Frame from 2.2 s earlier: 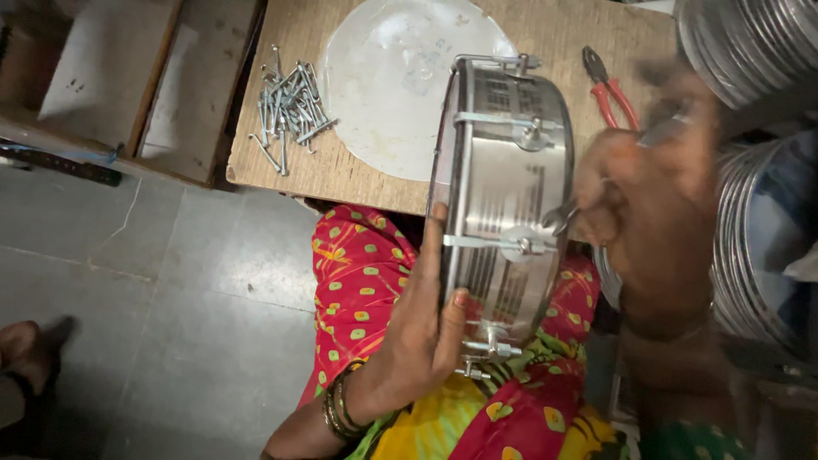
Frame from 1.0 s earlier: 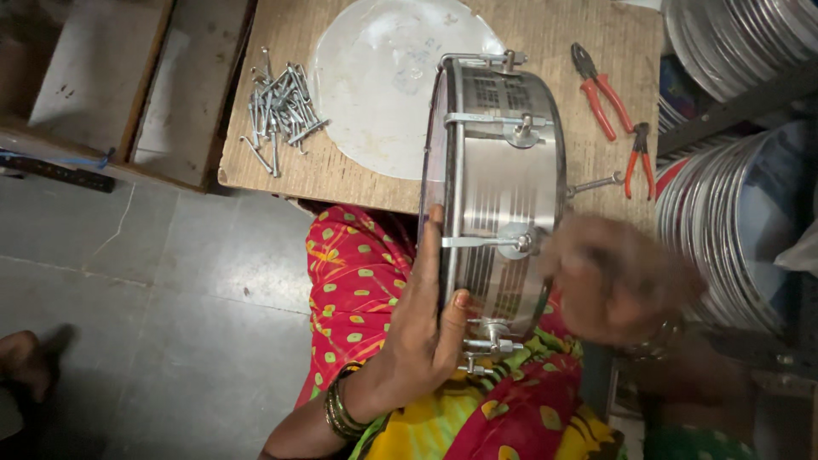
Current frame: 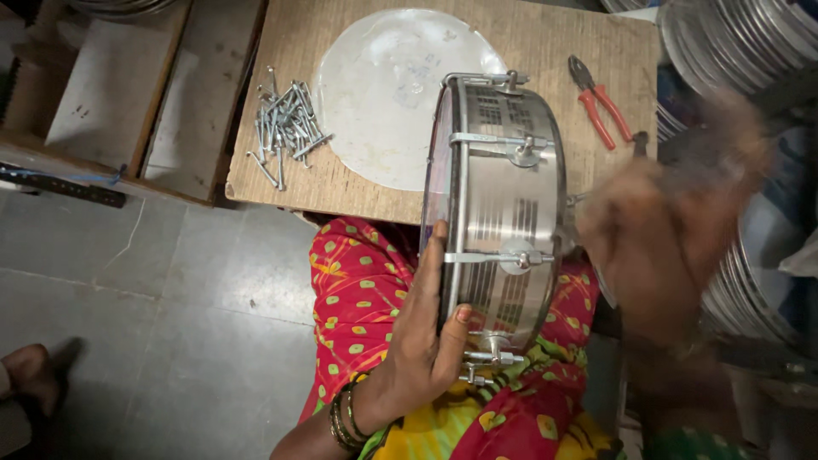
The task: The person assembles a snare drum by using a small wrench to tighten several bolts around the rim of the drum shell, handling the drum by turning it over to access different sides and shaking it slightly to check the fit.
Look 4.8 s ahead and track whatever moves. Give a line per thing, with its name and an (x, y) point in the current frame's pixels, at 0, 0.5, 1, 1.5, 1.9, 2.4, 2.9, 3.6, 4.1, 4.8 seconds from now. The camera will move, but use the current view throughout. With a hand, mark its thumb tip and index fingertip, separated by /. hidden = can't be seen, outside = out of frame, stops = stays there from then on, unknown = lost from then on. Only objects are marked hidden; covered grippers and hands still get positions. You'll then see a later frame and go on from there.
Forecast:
small steel wrench: (645, 189) (583, 171) (628, 270) (637, 296) (613, 192) (627, 286) (632, 321) (628, 314) (644, 200) (585, 192)
left hand: (459, 304)/(430, 236) (466, 307)/(437, 239) (469, 307)/(440, 238) (470, 306)/(444, 235) (471, 309)/(444, 239) (471, 305)/(445, 235) (473, 305)/(446, 233) (476, 304)/(449, 232) (472, 305)/(448, 233) (478, 306)/(455, 233)
right hand: (604, 206)/(608, 139) (584, 157)/(597, 93) (601, 255)/(619, 209) (638, 290)/(581, 252) (613, 190)/(646, 134) (579, 249)/(629, 192) (604, 288)/(703, 268) (616, 321)/(602, 306) (647, 197)/(712, 127) (591, 167)/(603, 93)

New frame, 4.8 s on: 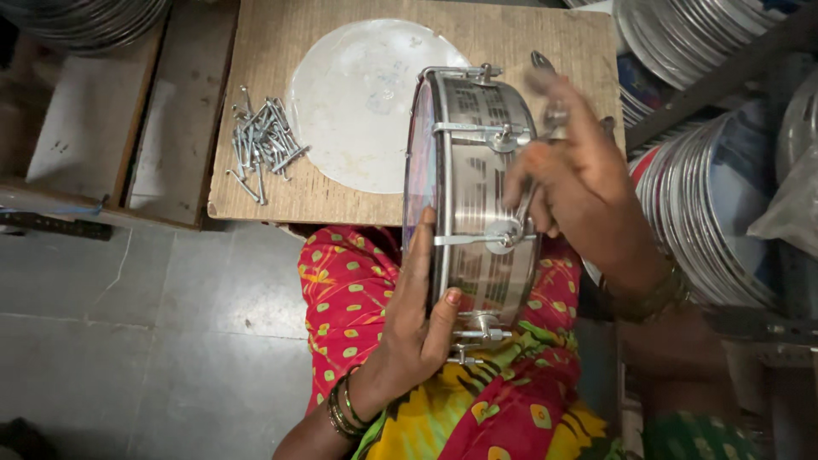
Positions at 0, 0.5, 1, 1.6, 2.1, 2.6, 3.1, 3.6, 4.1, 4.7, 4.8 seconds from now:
small steel wrench: (538, 172) (584, 249) (614, 247) (567, 184) (591, 282) (540, 175) (598, 274) (585, 236) (618, 202) (583, 289) (569, 277)
left hand: (451, 291)/(422, 222) (457, 294)/(429, 226) (453, 290)/(424, 222) (454, 292)/(426, 222) (456, 292)/(428, 222) (461, 293)/(428, 218) (459, 297)/(428, 222) (460, 297)/(433, 226) (456, 296)/(431, 226) (471, 300)/(446, 232) (468, 302)/(441, 238)
right hand: (540, 148)/(543, 79) (560, 248)/(583, 204) (633, 241)/(599, 212) (573, 170)/(599, 104) (573, 293)/(596, 261) (547, 151)/(541, 98) (624, 287)/(568, 263) (571, 229)/(599, 188) (589, 194)/(617, 123) (554, 277)/(544, 237) (544, 268)/(539, 229)

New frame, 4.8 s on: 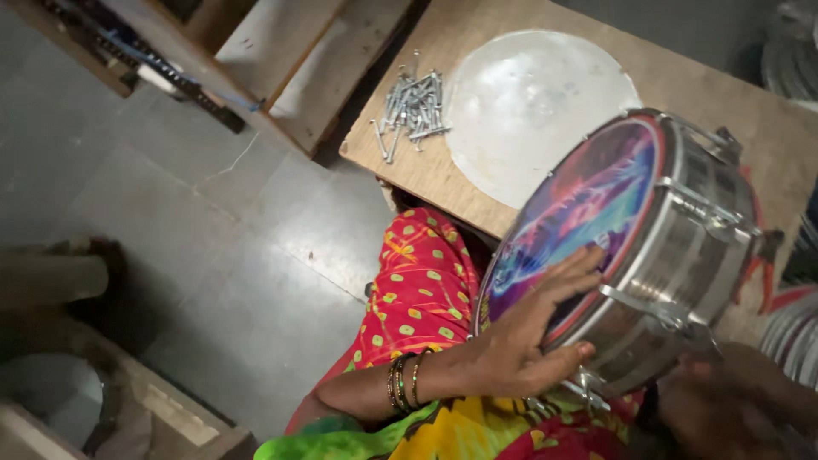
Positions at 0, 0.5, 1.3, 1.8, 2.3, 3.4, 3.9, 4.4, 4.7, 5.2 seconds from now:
steel snare drum with colorful head: (619, 256) (606, 249) (591, 252) (617, 252) (630, 250) (624, 246) (639, 236) (638, 235) (627, 240) (632, 234)
small steel wrench: (735, 383) hidden hidden (745, 255) (762, 395) (795, 371) (771, 413) (775, 289) outside (777, 353)
left hand: (585, 350)/(590, 277) (581, 348)/(584, 277) (571, 350)/(574, 279) (624, 310)/(644, 209) (620, 300)/(656, 260) (626, 300)/(639, 289) (631, 296)/(640, 285) (631, 307)/(639, 288) stops
right hand: (701, 360)/(720, 319) (694, 345)/(725, 309) (686, 305)/(729, 265) (744, 250)/(780, 187) (731, 429)/(722, 356) (759, 376)/outside (701, 417)/(736, 390) (754, 263)/(803, 211) outside (745, 335)/(748, 302)

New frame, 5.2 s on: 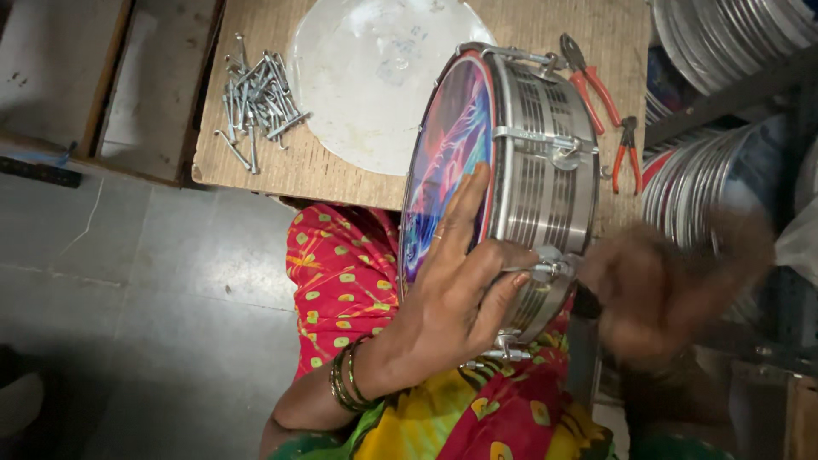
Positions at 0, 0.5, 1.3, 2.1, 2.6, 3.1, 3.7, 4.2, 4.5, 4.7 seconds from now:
steel snare drum with colorful head: (500, 198) (501, 203) (506, 210) (504, 199) (508, 236) (511, 264) (400, 258) (417, 265) (434, 195) (454, 182)
small steel wrench: (652, 266) (676, 291) (634, 214) (650, 284) (648, 228) (645, 304) (570, 234) hidden hidden hidden
left hand: (520, 276)/(522, 257) (519, 274)/(520, 255) (517, 273)/(520, 254) (515, 277)/(518, 259) (524, 271)/(523, 247) (517, 225)/(501, 144) (315, 265)/(319, 222) (338, 275)/(337, 224) (391, 258)/(364, 191) (420, 239)/(382, 182)
right hand: (624, 258)/(619, 224) (644, 273)/(689, 216) (652, 197)/(676, 145) (625, 278)/(687, 263) (640, 212)/(693, 171) (633, 290)/(706, 262) (564, 218)/(574, 194) (459, 243)/(445, 250) (476, 213)/(458, 221) (498, 217)/(477, 223)

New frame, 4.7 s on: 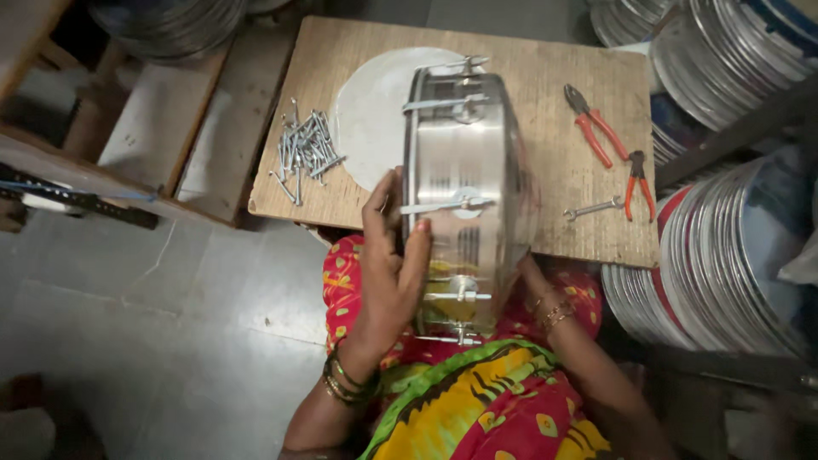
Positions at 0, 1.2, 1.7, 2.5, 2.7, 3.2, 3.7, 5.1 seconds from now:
steel snare drum with colorful head: (465, 202) (520, 211) (518, 205) stops
small steel wrench: hidden (634, 296) (681, 228) (685, 222) (613, 295) (655, 201) (637, 247) (614, 295)
left hand: (423, 228)/(393, 182) (501, 262)/(481, 234) stops
right hand: (515, 244)/(496, 250) (616, 310)/(671, 310) (645, 232)/(653, 183) (674, 212)/(694, 171) (605, 298)/(621, 262) (642, 185)/(666, 135) (619, 235)/(648, 197) (665, 336)/(618, 288)

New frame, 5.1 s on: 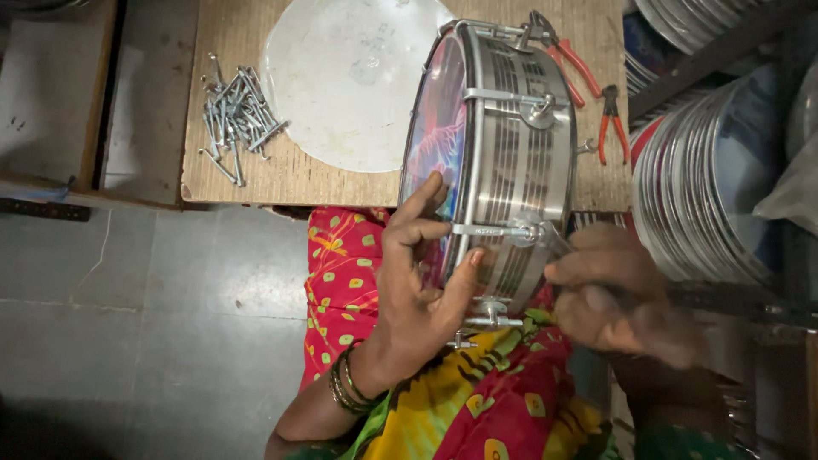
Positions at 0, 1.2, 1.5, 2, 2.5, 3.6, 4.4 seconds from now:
small steel wrench: (601, 281) (614, 140) (634, 276) (591, 159) (628, 237) (640, 193) (614, 179)
right hand: (659, 326)/(606, 275) (630, 107)/(633, 58) (685, 301)/(615, 256) (600, 125)/(604, 77) (601, 260)/(626, 202) (686, 174)/(668, 131) (623, 174)/(620, 124)

